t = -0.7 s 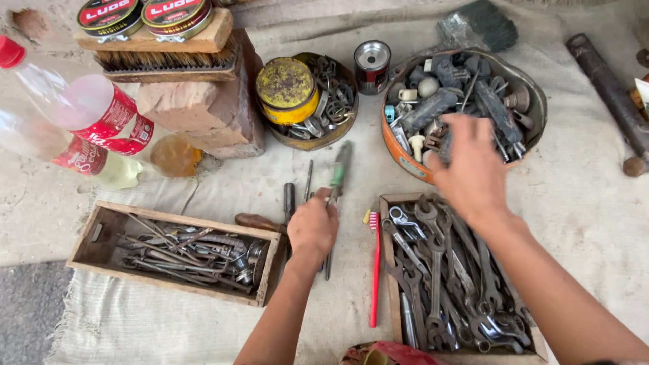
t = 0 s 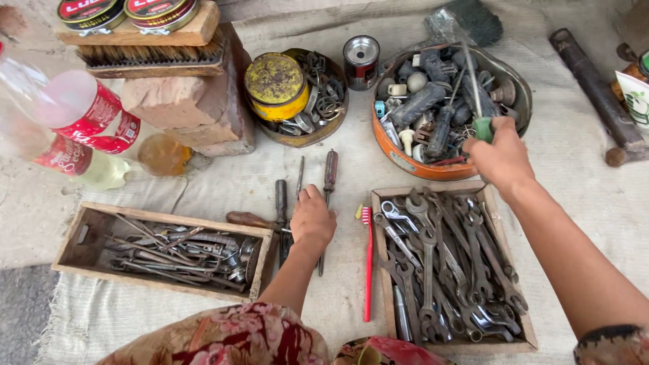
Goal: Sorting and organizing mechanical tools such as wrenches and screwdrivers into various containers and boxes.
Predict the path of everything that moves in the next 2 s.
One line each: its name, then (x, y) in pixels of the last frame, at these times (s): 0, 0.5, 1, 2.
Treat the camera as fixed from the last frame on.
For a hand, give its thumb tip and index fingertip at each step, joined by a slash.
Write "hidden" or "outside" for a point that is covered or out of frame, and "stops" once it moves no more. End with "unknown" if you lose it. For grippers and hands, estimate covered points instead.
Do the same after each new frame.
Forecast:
brown-handled screwdriver: (328, 198) (362, 183) (372, 188) (353, 205)
left hand: (335, 212)/(315, 197) (351, 205)/(348, 193) (358, 218)/(354, 207) (339, 229)/(338, 225)
right hand: (469, 140)/(487, 131) (386, 168)/(395, 145) (397, 160)/(394, 154) (433, 184)/(421, 154)

